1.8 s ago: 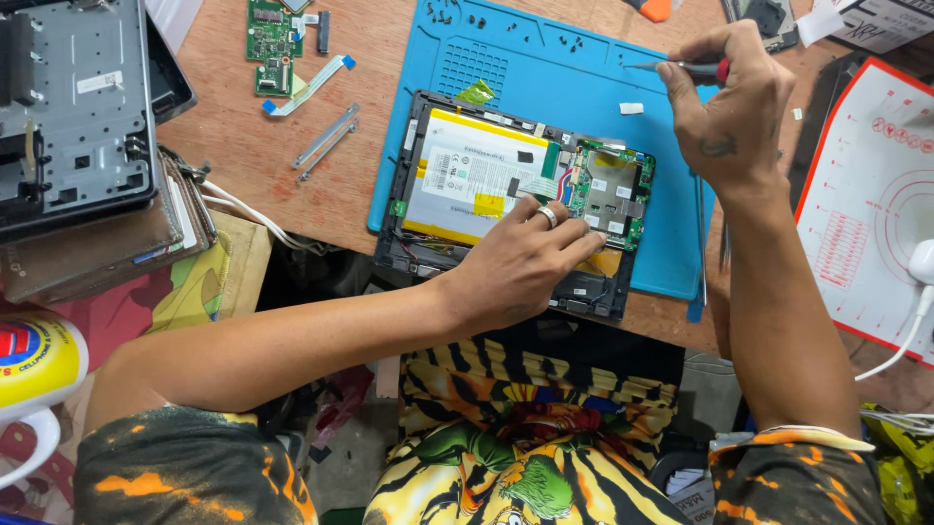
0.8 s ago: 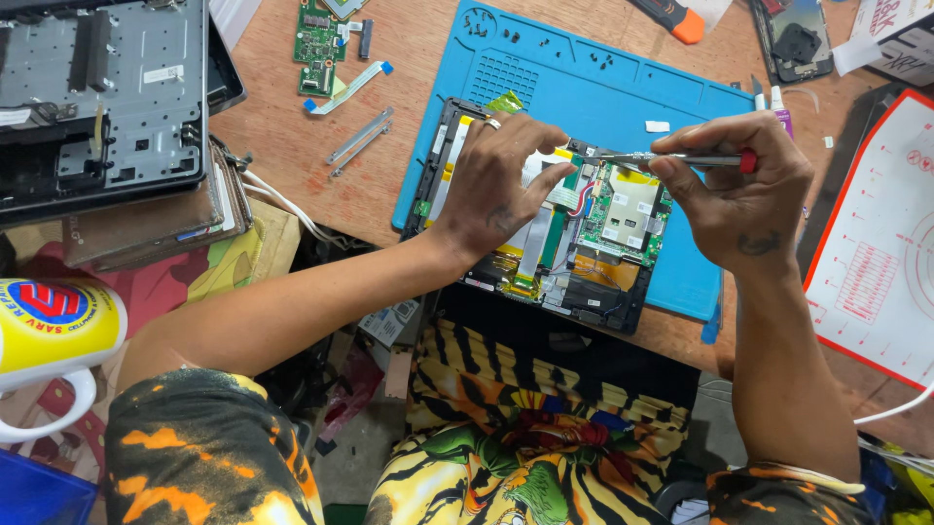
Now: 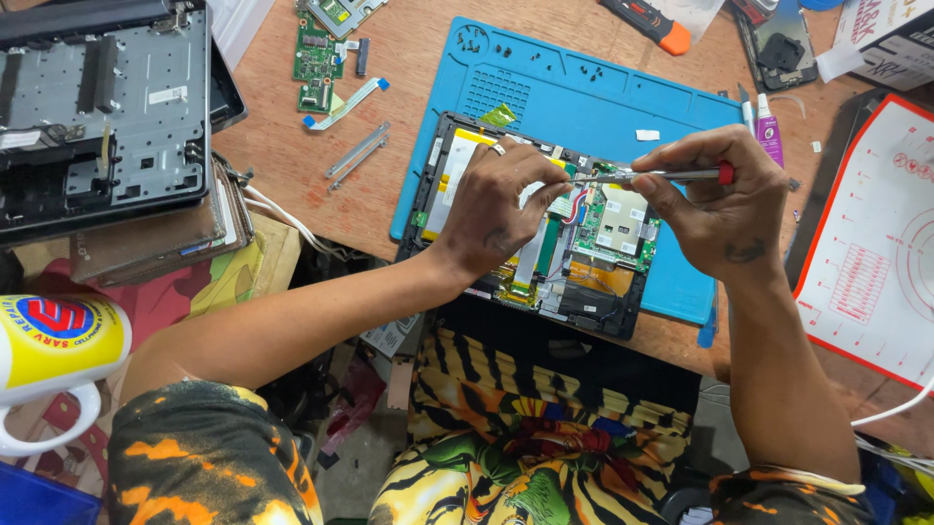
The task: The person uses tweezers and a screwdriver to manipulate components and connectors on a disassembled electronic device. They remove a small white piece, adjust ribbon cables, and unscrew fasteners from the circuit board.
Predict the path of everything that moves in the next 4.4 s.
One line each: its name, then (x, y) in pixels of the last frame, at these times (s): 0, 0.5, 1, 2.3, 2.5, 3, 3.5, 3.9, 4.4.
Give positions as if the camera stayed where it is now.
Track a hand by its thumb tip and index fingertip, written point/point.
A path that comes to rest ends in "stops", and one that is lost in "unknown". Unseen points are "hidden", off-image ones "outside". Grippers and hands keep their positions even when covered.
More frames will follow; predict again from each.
silver precision screwdriver with red cap: (652, 176) (654, 177) (647, 215) (598, 231) (608, 232) hidden hidden hidden hidden
left hand: (568, 188)/(560, 188) (572, 191)/(567, 179) (526, 204)/(560, 207) (530, 213)/(563, 210) stops
right hand: (640, 178)/(675, 161) (637, 178)/(678, 159) (622, 216)/(647, 197) (579, 243)/(575, 192) (580, 246)/(585, 198) (585, 242)/(575, 197) (575, 247)/(573, 211) (579, 248)/(576, 216) (576, 245)/(583, 223)

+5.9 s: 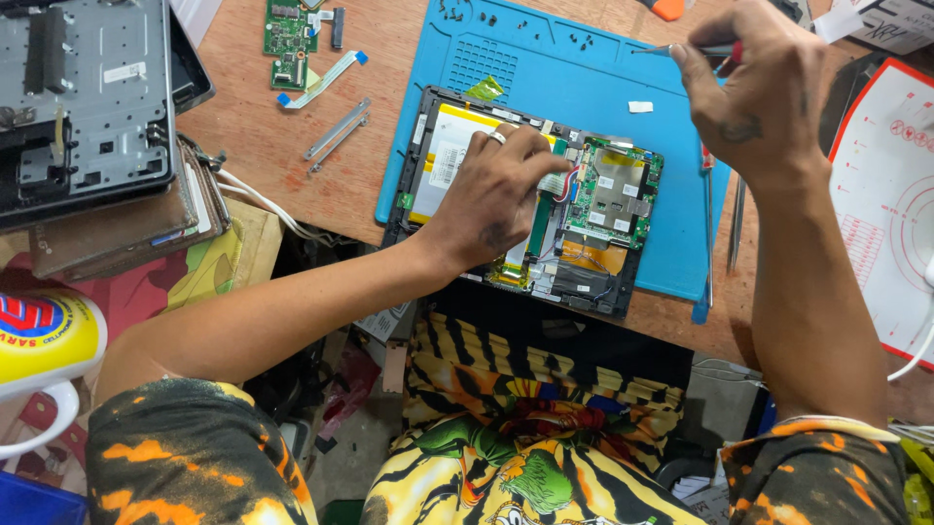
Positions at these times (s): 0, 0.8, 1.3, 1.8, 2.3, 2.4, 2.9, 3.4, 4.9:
silver precision screwdriver with red cap: (689, 51) (652, 137) (652, 142) (658, 138) (690, 135) (681, 141) (663, 143) (650, 138) (644, 109)
left hand: (534, 182)/(561, 168) (561, 159)/(558, 143) (561, 159)/(555, 155) (563, 155)/(560, 148) (553, 158)/(562, 115) (546, 160)/(562, 125) (541, 168)/(564, 137) (543, 167)/(561, 139) (537, 166)/(556, 144)
right hand: (687, 54)/(703, 52) (647, 132)/(670, 131) (643, 142)/(667, 134) (651, 141)/(675, 134) (682, 128)/(712, 116) (676, 134)/(701, 122) (651, 139)/(672, 128) (641, 134)/(655, 120) (622, 107)/(634, 80)

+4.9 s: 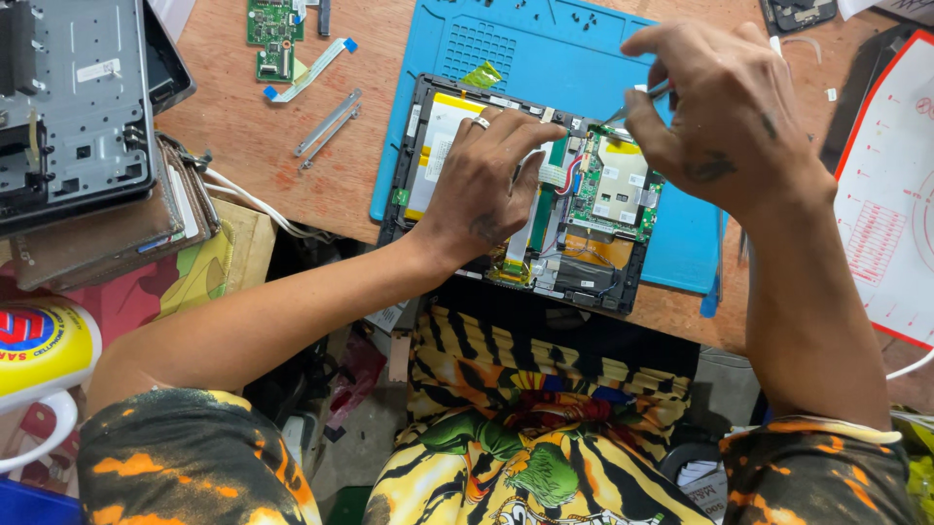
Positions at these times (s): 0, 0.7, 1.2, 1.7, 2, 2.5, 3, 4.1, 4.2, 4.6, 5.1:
silver precision screwdriver with red cap: (652, 93) (650, 94) (650, 97) (648, 99) (649, 97) (662, 101) (745, 101) (729, 125) (728, 124) (721, 121) (716, 114)
left hand: (537, 157)/(558, 132) (538, 157)/(557, 134) (535, 157)/(556, 133) (536, 157)/(557, 134) (536, 158)/(557, 134) (533, 154)/(549, 125) (587, 142)/(591, 107) (567, 144)/(574, 126) stops
right hand: (629, 92)/(642, 62) (628, 101)/(639, 66) (629, 100)/(643, 77) (624, 96)/(643, 87) (638, 101)/(643, 76) (666, 99)/(670, 72) (742, 107)/(764, 73) (734, 132)/(760, 114) (731, 131)/(755, 113) (723, 129)/(747, 113) (718, 127)/(745, 111)

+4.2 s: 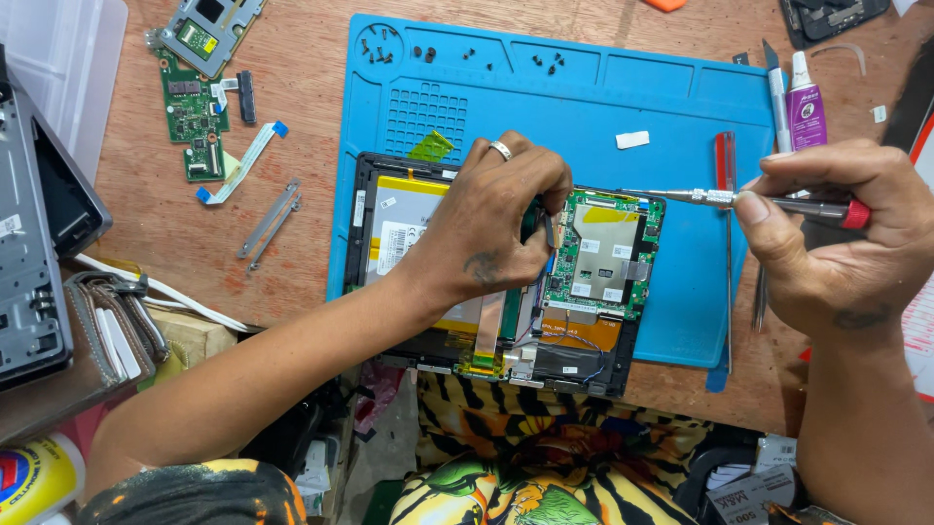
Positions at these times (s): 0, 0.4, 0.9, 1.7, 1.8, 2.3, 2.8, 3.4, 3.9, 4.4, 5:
silver precision screwdriver with red cap: (744, 201) (735, 197) (728, 182) (745, 186) (743, 185) (718, 165) (686, 164) (670, 169) stops
black flex cable: (544, 223) (547, 224) (540, 216) (534, 219) (533, 219) (540, 200) (545, 208) (536, 212) stops
left hand: (540, 221)/(546, 212) (540, 219)/(546, 213) (539, 223)/(540, 207) (539, 225)/(532, 210) (544, 224)/(530, 214) (543, 210)/(553, 192) (550, 210)/(554, 197) (554, 217)/(540, 208) stops
right hand: (752, 196)/(787, 172) (741, 194)/(775, 172) (736, 187)/(773, 167) (759, 199)/(789, 178) (757, 198)/(788, 173) (733, 186)/(756, 178) (689, 190)/(712, 183) (627, 277)/(662, 203) (628, 286)/(665, 209) (620, 286)/(670, 210) (621, 289)/(669, 209)

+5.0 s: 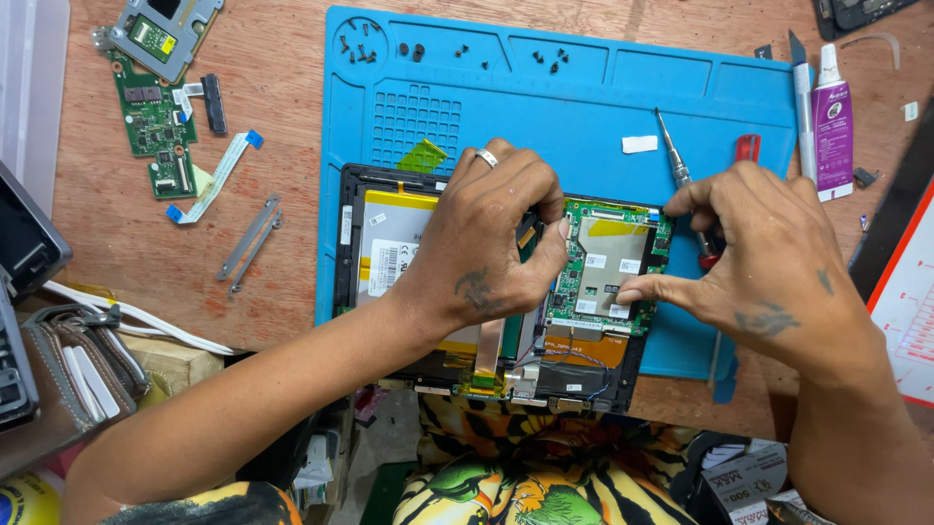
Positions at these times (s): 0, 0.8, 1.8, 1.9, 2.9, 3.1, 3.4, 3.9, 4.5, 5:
silver precision screwdriver with red cap: (682, 181) (682, 181) (682, 181) (682, 181) (764, 170) (823, 192) (831, 287) (788, 303) (752, 312) (740, 318)
black flex cable: (530, 229) (532, 208) (542, 212) (542, 211) (554, 216) (549, 215) (557, 207) (553, 207) (550, 204) (566, 207)
left hand: (552, 229)/(538, 226) (552, 209)/(555, 204) (557, 208)/(559, 201) (557, 208)/(558, 202) (557, 219)/(552, 214) (555, 221)/(550, 213) (559, 222)/(556, 211) (554, 221)/(552, 210) (549, 219)/(552, 206) (526, 224)/(552, 205)
right hand: (628, 301)/(683, 214) (682, 248)/(698, 211) (677, 236)/(688, 203) (689, 227)/(689, 202) (752, 179)/(775, 179) (803, 209)/(832, 196) (787, 282)/(803, 255) (747, 294)/(762, 271) (724, 310)/(732, 276) (698, 298)/(734, 240)

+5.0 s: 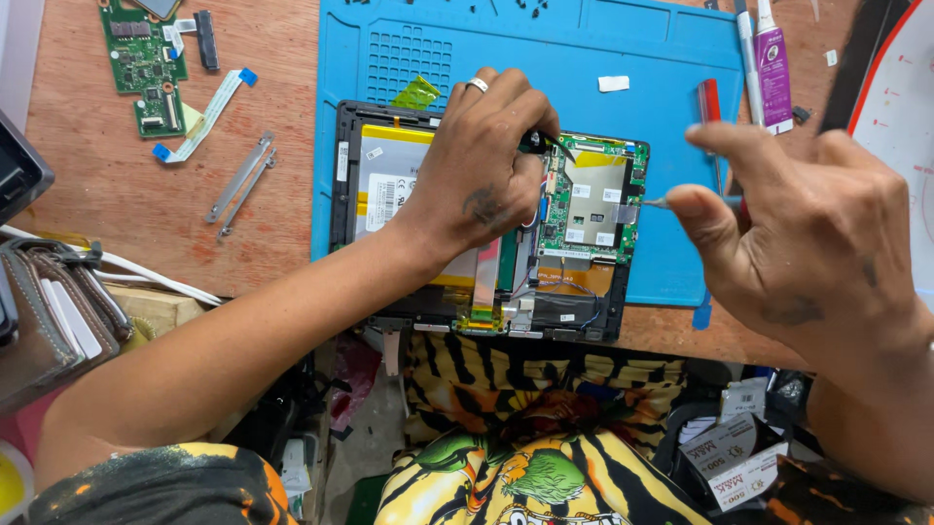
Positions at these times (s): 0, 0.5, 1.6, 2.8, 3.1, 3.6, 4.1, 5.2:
silver precision screwdriver with red cap: (708, 203) (691, 197) (829, 140) (666, 88) stops
black flex cable: (549, 143) (555, 139) (555, 128) (572, 133) (577, 129) (552, 133) (550, 128) (541, 133)
left hand: (513, 161)/(536, 141) (515, 149)/(537, 135) (504, 140)/(546, 106) (550, 136)/(539, 132) (549, 139)/(534, 133) (543, 147)/(531, 130) (537, 143)/(530, 129) (533, 144)/(527, 133)
right hand: (671, 208)/(697, 150) (665, 194)/(677, 153) (774, 142)/(797, 125) (653, 128)/(652, 113) (636, 145)/(637, 120) (730, 101)/(733, 88) (778, 120)/(791, 105) (764, 226)/(768, 177)

